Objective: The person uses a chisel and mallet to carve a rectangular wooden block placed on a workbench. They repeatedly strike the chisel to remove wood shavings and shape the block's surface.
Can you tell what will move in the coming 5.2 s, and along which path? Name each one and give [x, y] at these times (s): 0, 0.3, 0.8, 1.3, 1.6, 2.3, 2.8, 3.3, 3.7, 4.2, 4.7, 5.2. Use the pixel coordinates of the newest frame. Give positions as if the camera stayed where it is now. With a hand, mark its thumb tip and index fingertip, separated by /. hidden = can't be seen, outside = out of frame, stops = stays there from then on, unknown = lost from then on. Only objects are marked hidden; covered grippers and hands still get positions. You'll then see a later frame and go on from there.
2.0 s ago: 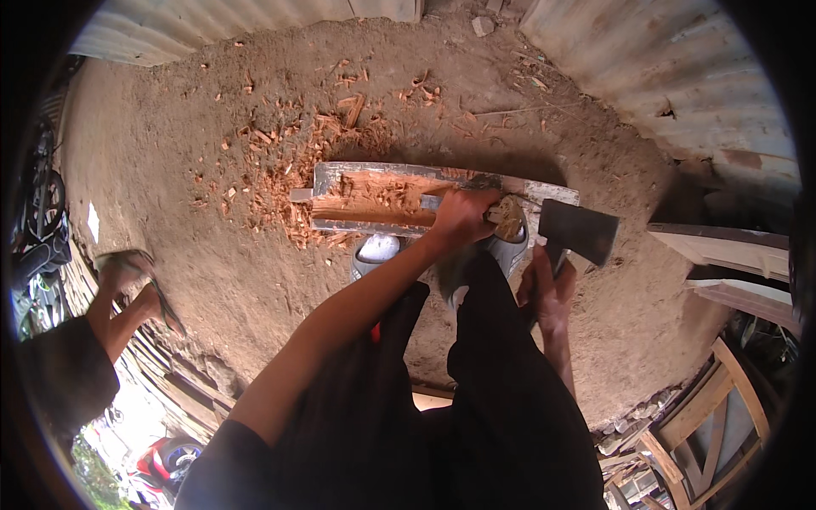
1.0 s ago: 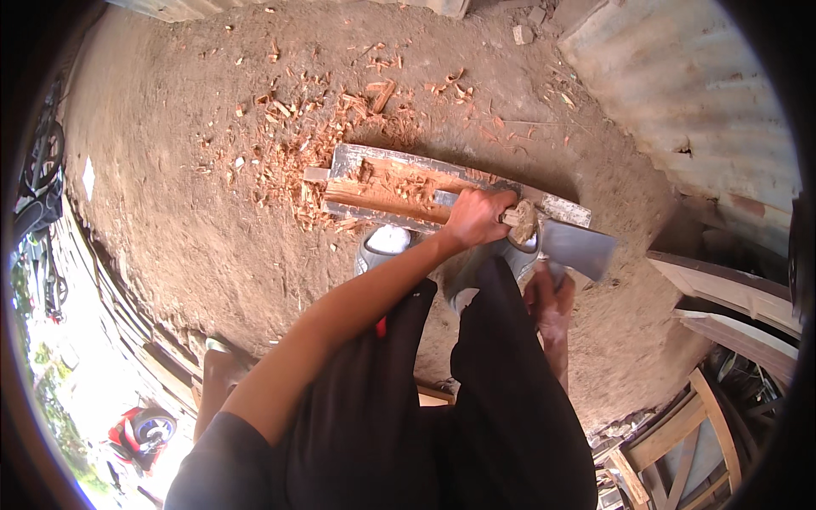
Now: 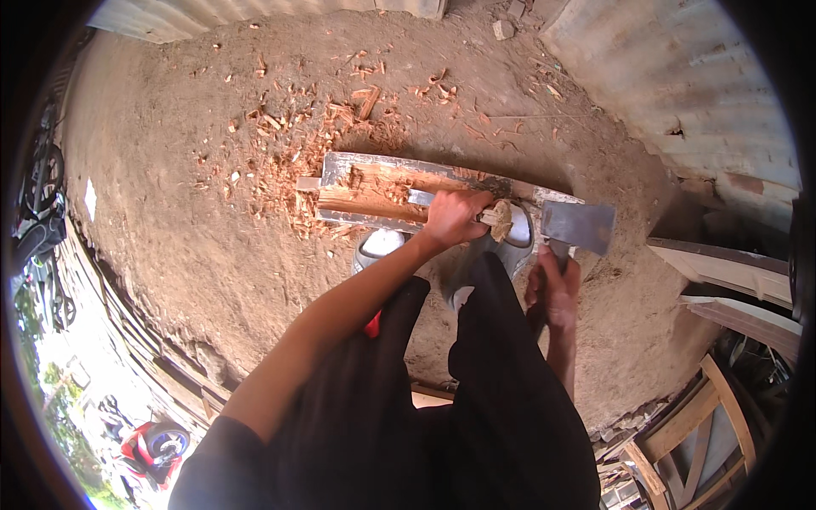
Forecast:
chisel with frayed wooden handle: [464, 209] [444, 214] [497, 226] [500, 229] [501, 229] [496, 223] [484, 222] [480, 218] [480, 217] [475, 210] stops
hatchet with dark handle: [570, 240] [536, 238] [577, 276] [600, 271] [588, 272] [569, 272] [581, 271] [579, 268] [574, 257] [563, 244] [548, 242] [572, 245]
left hand: [481, 221]/[485, 205] [467, 228]/[475, 209] [510, 244]/[524, 223] [517, 245]/[515, 235] [518, 249]/[515, 235] [513, 239]/[516, 226] [504, 241]/[505, 226] [504, 232]/[502, 221] [501, 229]/[500, 219] [498, 219]/[498, 209] stops
right hand: [536, 246]/[534, 268] [520, 258]/[522, 273] [558, 286]/[553, 303] [577, 278]/[571, 294] [563, 281]/[559, 295] [544, 283]/[547, 290] [552, 282]/[550, 294] [549, 280]/[548, 288] [537, 266]/[537, 277] [540, 258]/[542, 274] [528, 258]/[533, 269] [529, 253]/[532, 268]

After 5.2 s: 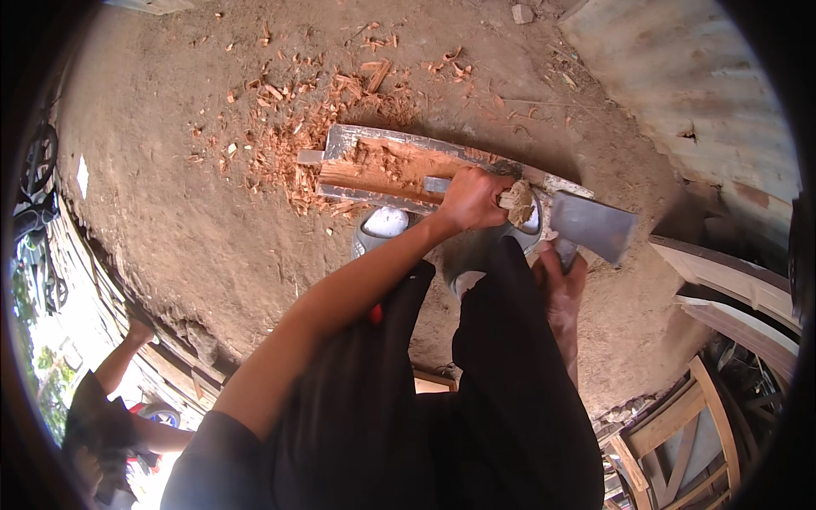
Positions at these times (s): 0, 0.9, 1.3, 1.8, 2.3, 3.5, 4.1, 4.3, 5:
chisel with frayed wooden handle: [482, 194] [479, 191] [473, 192] [462, 196] [448, 189] [381, 178] [354, 166] [316, 165] [274, 175]
hatchet with dark handle: [583, 237] [590, 236] [555, 227] [554, 230] [536, 226] [550, 241] [536, 225] [522, 201] [517, 190]
left hand: [504, 205]/[504, 195] [503, 197]/[500, 188] [500, 201]/[498, 191] [488, 207]/[488, 195] [473, 201]/[474, 187] [406, 178]/[410, 180] [349, 150]/[354, 160] [307, 153]/[317, 163] [268, 168]/[278, 173]
right hand: [540, 242]/[541, 257] [542, 240]/[543, 255] [533, 238]/[536, 251] [536, 240]/[539, 252] [517, 242]/[522, 256] [535, 264]/[536, 275] [516, 260]/[512, 256] [502, 231]/[497, 228] [505, 206]/[507, 229]

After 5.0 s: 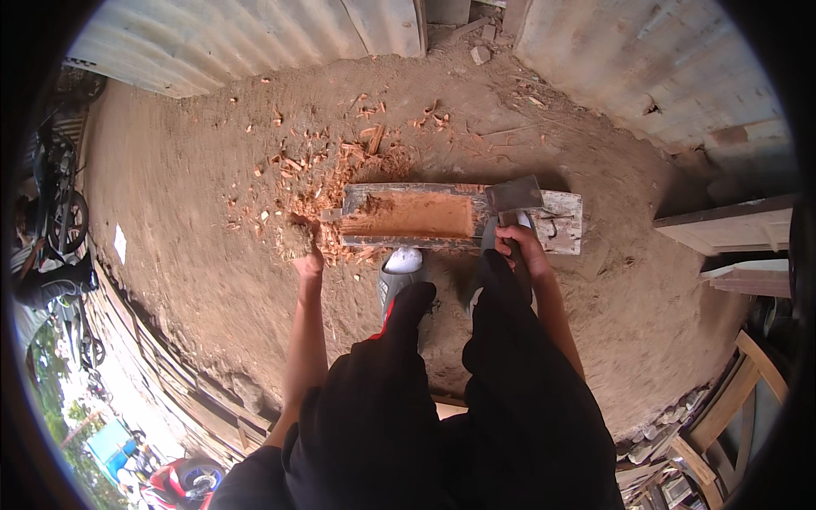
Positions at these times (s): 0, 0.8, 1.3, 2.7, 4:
chisel with frayed wooden handle: [310, 229] [325, 206] [285, 216] [361, 189] [342, 214]
left hand: [304, 223]/[314, 228] [318, 182]/[325, 188] [270, 199]/[282, 212] [382, 174]/[377, 187] [320, 196]/[339, 206]

